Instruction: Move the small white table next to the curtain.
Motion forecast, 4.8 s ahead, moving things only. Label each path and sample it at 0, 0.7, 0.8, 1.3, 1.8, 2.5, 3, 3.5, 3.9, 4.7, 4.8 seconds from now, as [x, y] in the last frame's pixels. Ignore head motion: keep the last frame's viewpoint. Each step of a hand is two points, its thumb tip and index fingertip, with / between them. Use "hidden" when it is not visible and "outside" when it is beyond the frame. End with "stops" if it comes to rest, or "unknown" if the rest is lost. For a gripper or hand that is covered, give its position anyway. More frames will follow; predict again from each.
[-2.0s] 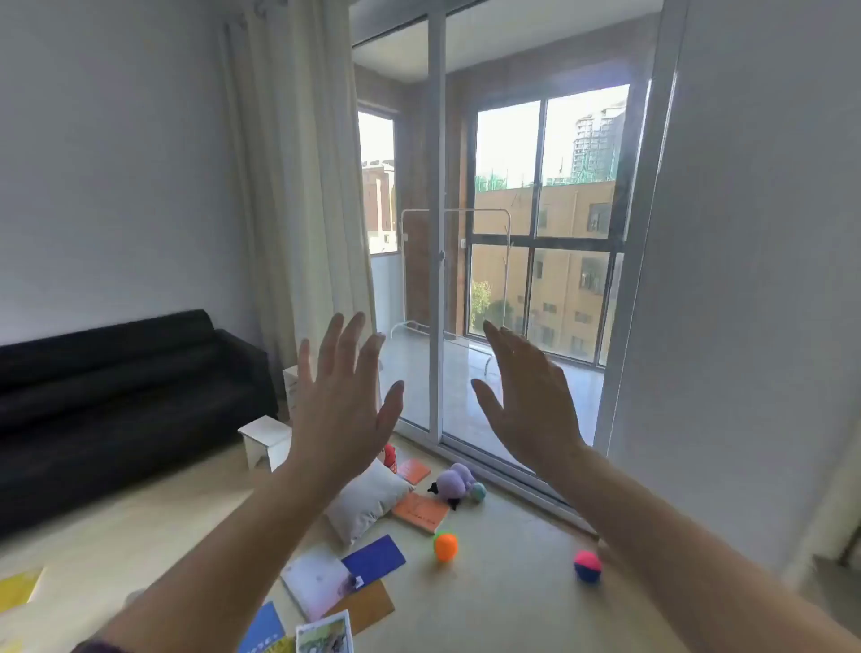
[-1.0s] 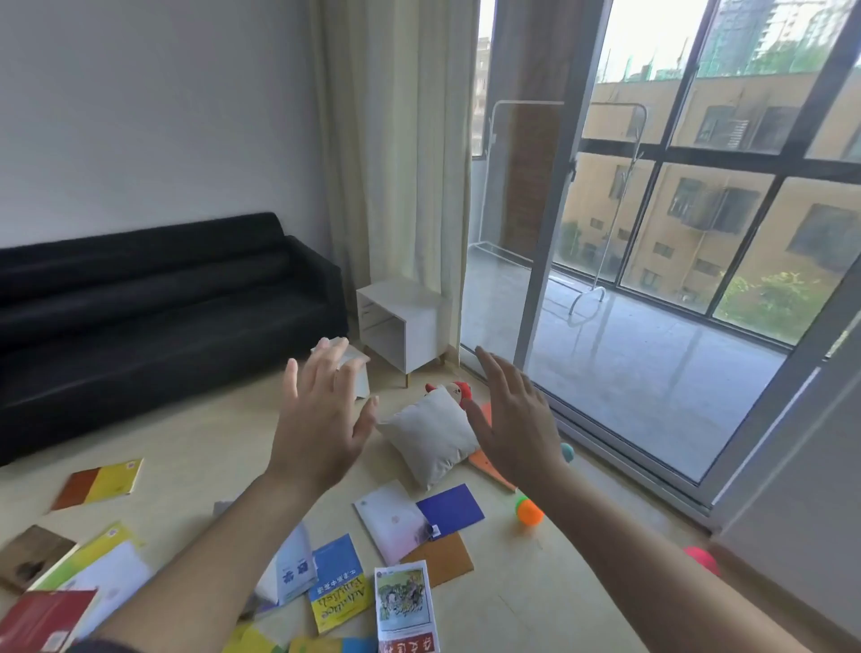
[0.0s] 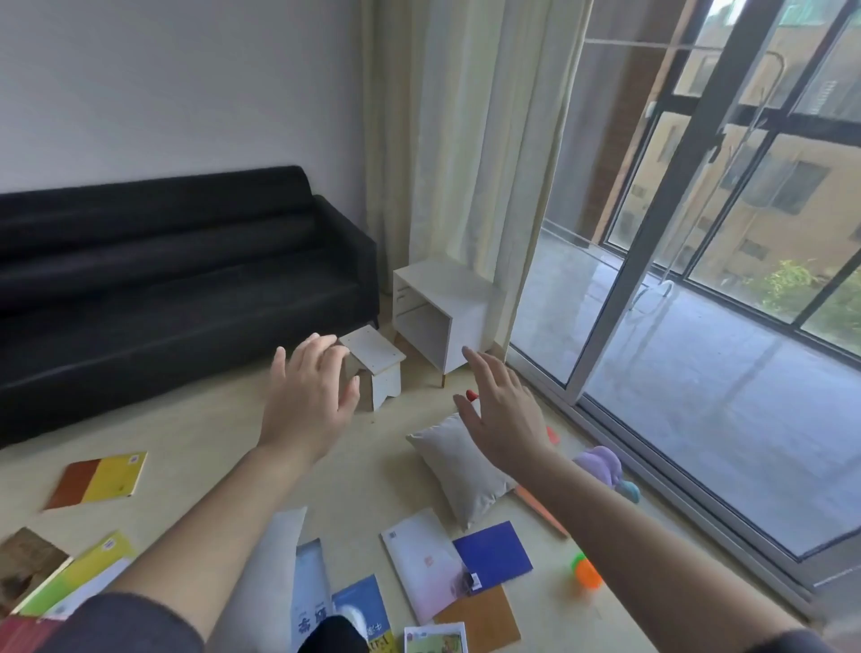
left hand: [351, 377]/[340, 362] [376, 203]/[374, 202] [379, 206]/[378, 202] [398, 230]/[399, 224] [402, 277]/[411, 260] [394, 282]/[408, 271] [391, 283]/[406, 270] [400, 283]/[415, 269] [403, 279]/[417, 266] [388, 286]/[395, 271] [378, 299]/[382, 286]
right hand: [456, 393]/[466, 346] [424, 237]/[436, 219] [426, 234]/[439, 218] [433, 259]/[449, 249] [440, 308]/[452, 290] [439, 319]/[445, 299] [437, 321]/[443, 297] [450, 315]/[456, 295] [449, 315]/[454, 292] [437, 324]/[450, 308] [426, 333]/[444, 322]

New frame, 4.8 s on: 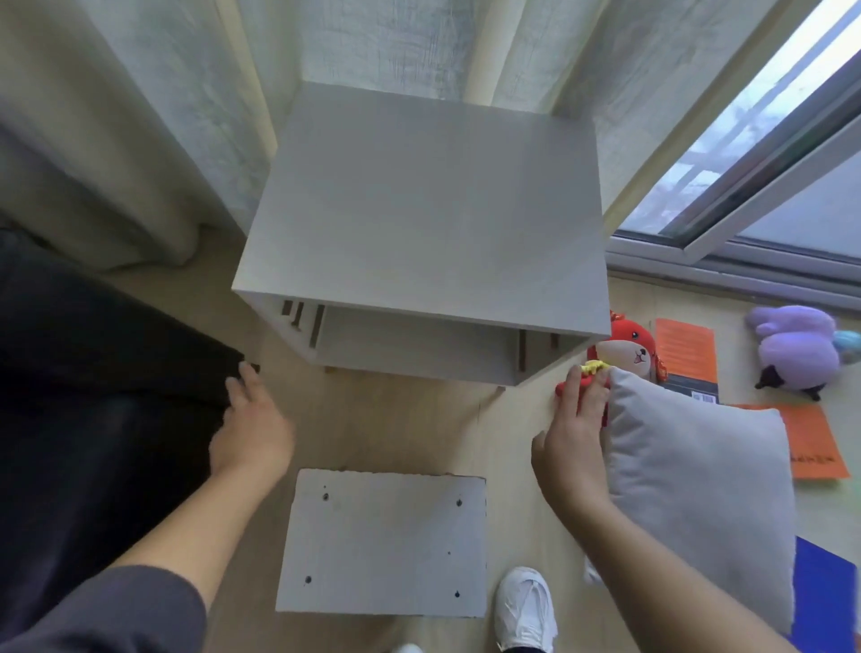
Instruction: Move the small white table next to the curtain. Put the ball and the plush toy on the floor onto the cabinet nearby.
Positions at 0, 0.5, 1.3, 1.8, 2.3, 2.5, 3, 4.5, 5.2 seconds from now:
small white stool: [385, 541] [390, 553] outside outside outside outside outside hidden hidden
left hand: [278, 415]/[242, 362] [309, 568]/[284, 564] outside outside outside outside outside outside outside
right hand: [558, 436]/[582, 369] [468, 581]/[480, 568] outside outside outside outside outside outside outside

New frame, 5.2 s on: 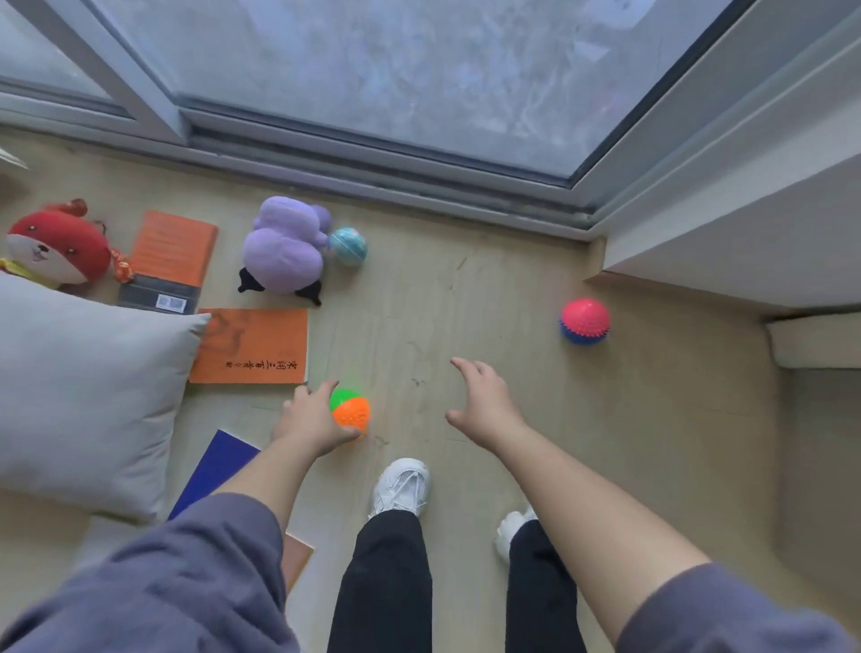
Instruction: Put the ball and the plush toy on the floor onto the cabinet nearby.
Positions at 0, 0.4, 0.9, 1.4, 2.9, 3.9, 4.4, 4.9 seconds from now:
orange and green spiky ball: [348, 412] [348, 412] [359, 399] [480, 339] [620, 339] outside outside outside
pink and blue spiky ball: [584, 322] [584, 322] [584, 322] [584, 322] [792, 358] outside outside outside
left hand: [360, 430]/[333, 378] [377, 419]/[341, 370] [378, 407]/[357, 377] [495, 353]/[481, 317] [645, 363]/[638, 280] outside outside outside
right hand: [450, 410]/[455, 356] [448, 411]/[447, 358] [459, 401]/[452, 352] [556, 356]/[572, 299] [757, 403]/[794, 299] unknown

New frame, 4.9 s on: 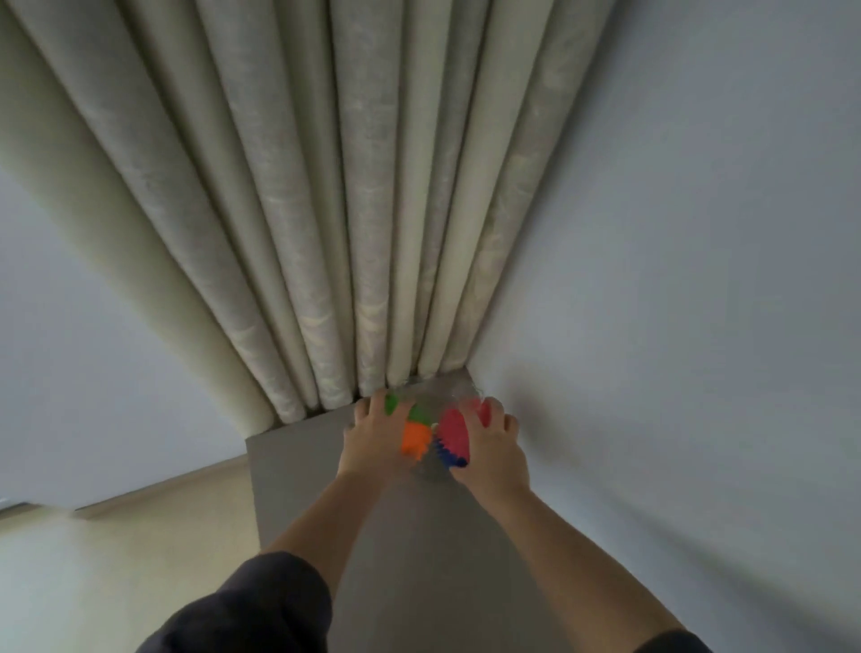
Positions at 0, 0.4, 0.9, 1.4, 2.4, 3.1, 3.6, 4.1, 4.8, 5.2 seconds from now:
orange and green spiky ball: [405, 429] [414, 414] stops
pink and blue spiky ball: [464, 434] [461, 414] [468, 416] stops
left hand: [415, 449]/[409, 397] [421, 423]/[423, 381] [426, 436]/[428, 378] [368, 480]/[357, 409] outside outside outside outside outside outside
right hand: [453, 466]/[457, 400] [446, 439]/[457, 381] [443, 448]/[456, 381] [433, 483]/[441, 404] outside outside outside outside outside outside

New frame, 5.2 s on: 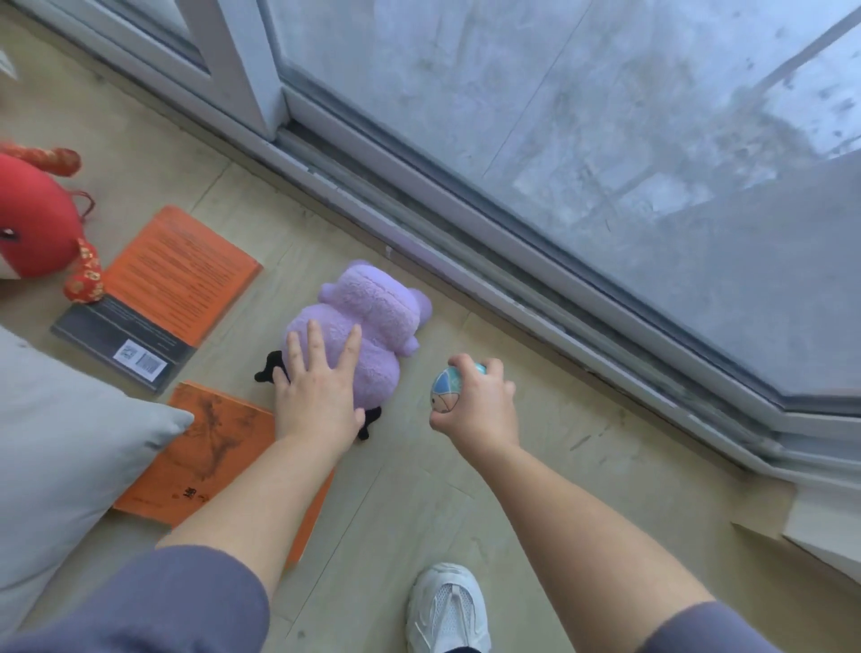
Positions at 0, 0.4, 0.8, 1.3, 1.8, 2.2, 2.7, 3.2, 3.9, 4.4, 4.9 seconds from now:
small light blue patterned ball: [459, 389] [598, 337] hidden hidden hidden hidden hidden hidden hidden hidden hidden
left hand: [365, 401]/[352, 317] [425, 404]/[391, 247] unknown
right hand: [438, 410]/[448, 362] [550, 380]/[574, 257] unknown

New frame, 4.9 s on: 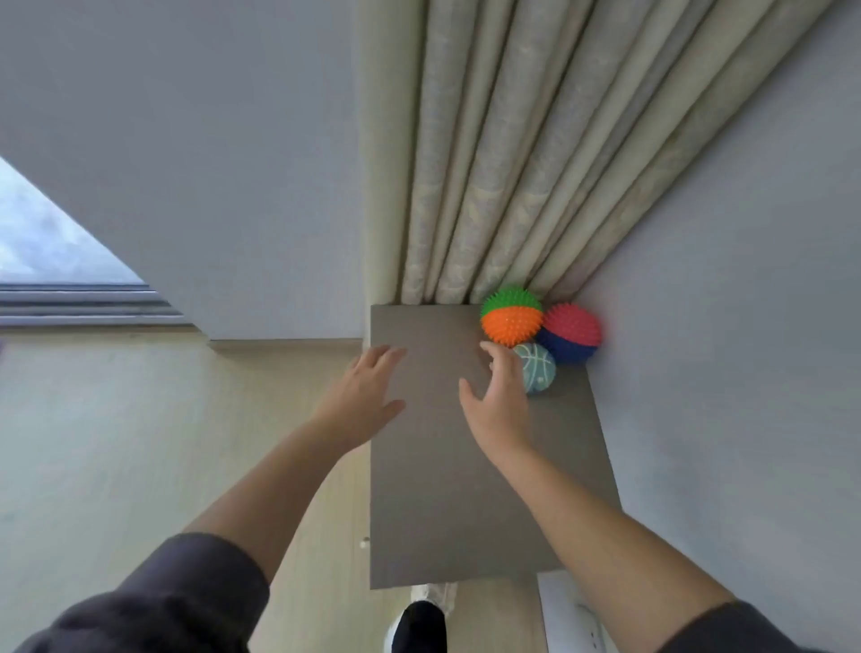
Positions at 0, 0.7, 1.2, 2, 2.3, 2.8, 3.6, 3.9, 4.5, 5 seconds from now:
left hand: [403, 399]/[402, 343] outside outside outside outside outside outside outside outside outside
right hand: [464, 384]/[481, 348] outside outside outside outside outside outside outside outside outside

